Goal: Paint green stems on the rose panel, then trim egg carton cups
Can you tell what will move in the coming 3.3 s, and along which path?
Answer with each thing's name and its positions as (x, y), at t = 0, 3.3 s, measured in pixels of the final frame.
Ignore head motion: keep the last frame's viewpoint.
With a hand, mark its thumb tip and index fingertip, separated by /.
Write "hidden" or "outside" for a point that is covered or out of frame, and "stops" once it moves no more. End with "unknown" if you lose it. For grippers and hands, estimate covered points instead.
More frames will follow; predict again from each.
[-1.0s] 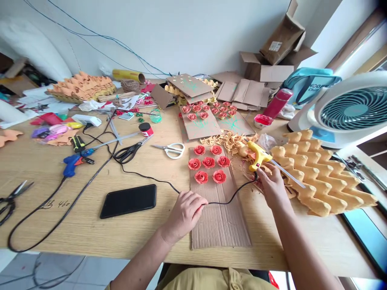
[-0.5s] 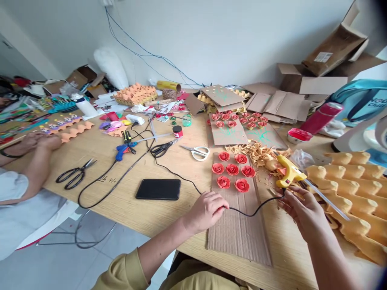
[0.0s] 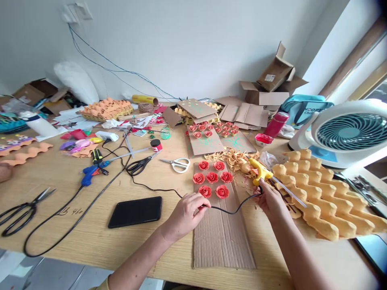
yellow hot glue gun: (261, 171) (169, 148)
left hand: (204, 206)/(208, 209) (140, 181)/(142, 182)
right hand: (257, 178)/(257, 183) (160, 156)/(164, 156)

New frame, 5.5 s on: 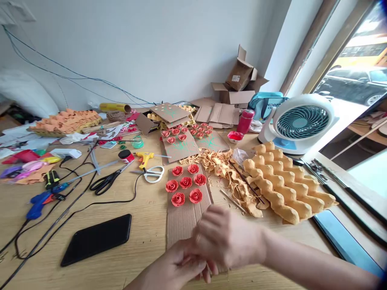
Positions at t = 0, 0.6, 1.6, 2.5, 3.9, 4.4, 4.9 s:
long dark paintbrush: hidden hidden hidden hidden hidden (123, 133) (131, 139)
left hand: (203, 240)/(203, 239) (165, 234)/(170, 237) (156, 237)/(161, 233) (155, 237)/(161, 234) (109, 134)/(111, 137) (130, 130)/(129, 130) (139, 135)/(138, 135)
right hand: (194, 253)/(203, 251) (223, 182)/(227, 189) (267, 206)/(270, 210) (257, 194)/(260, 200) (215, 186)/(215, 184) (201, 182)/(202, 183) (219, 184)/(215, 183)

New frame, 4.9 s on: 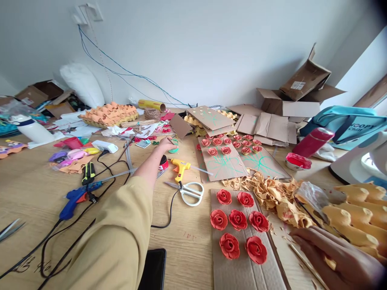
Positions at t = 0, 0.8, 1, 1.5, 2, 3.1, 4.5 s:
clear cup of green paint: (173, 146) (225, 216) (237, 288) outside outside outside outside
long dark paintbrush: (167, 141) (210, 260) outside outside outside hidden outside
left hand: (177, 138)/(174, 137) (223, 230)/(226, 207) outside/(247, 282) outside outside outside outside
right hand: (301, 243)/(289, 235) outside/(222, 285) outside outside outside outside outside

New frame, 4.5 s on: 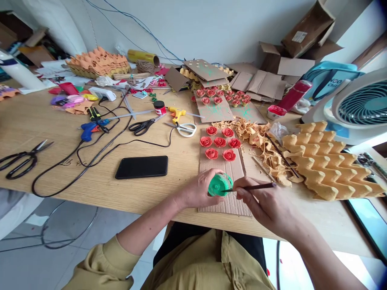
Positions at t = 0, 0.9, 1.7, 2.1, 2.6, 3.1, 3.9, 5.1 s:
clear cup of green paint: (220, 185) (217, 186) (219, 187) (218, 187) (218, 186) (218, 187) (215, 187) (198, 176)
long dark paintbrush: (249, 188) (240, 184) (251, 181) (247, 185) (250, 182) (264, 186) (294, 196) (243, 185)
left hand: (225, 201)/(225, 175) (226, 203)/(225, 176) (227, 206)/(225, 177) (226, 205)/(225, 177) (226, 206)/(224, 175) (226, 207)/(223, 177) (222, 207)/(220, 177) (202, 192)/(202, 168)
right hand: (240, 189)/(237, 197) (230, 188)/(228, 194) (238, 187)/(233, 193) (233, 190)/(231, 198) (246, 190)/(241, 198) (254, 190)/(247, 197) (266, 194)/(257, 196) (236, 183)/(229, 176)

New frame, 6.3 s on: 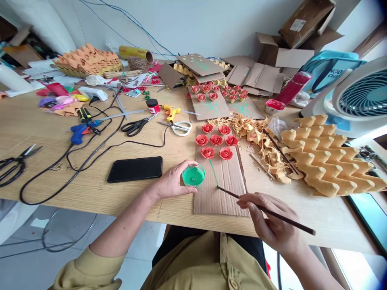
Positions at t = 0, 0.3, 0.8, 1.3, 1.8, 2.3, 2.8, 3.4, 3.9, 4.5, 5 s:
long dark paintbrush: (263, 209) (282, 227) (234, 204) (268, 208) (245, 193) (244, 190) (262, 224) (279, 224) (243, 209) (247, 167) (234, 162)
right hand: (249, 206)/(241, 205) (264, 222)/(256, 225) (219, 200)/(212, 198) (240, 196)/(233, 193) (239, 190)/(232, 185) (238, 188)/(231, 184) (246, 216)/(237, 214) (258, 220)/(246, 214) (223, 202)/(219, 205) (238, 165)/(232, 162) (229, 162)/(224, 160)

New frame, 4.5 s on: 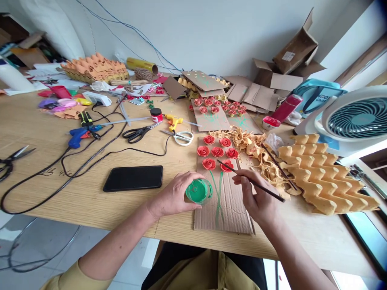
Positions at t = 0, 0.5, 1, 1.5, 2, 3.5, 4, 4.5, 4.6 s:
clear cup of green paint: (198, 191) (199, 192) (198, 190) (198, 189) (200, 192) (196, 216) (195, 221) stops
long dark paintbrush: (250, 180) (237, 174) (245, 189) (280, 240) (243, 222) (207, 187) (203, 185) (218, 211) (231, 232)
left hand: (201, 208)/(205, 181) (201, 209)/(206, 182) (201, 208)/(204, 180) (202, 206)/(204, 179) (206, 214)/(207, 182) (195, 247)/(208, 207) (192, 255)/(205, 212) (191, 252)/(205, 208) (191, 250)/(204, 208)
right hand: (242, 179)/(236, 174) (232, 174)/(226, 172) (237, 188)/(232, 188) (266, 236)/(259, 244) (228, 218)/(222, 218) (205, 184)/(199, 181) (201, 182)/(197, 180) (216, 215)/(208, 212) (224, 227)/(215, 226)

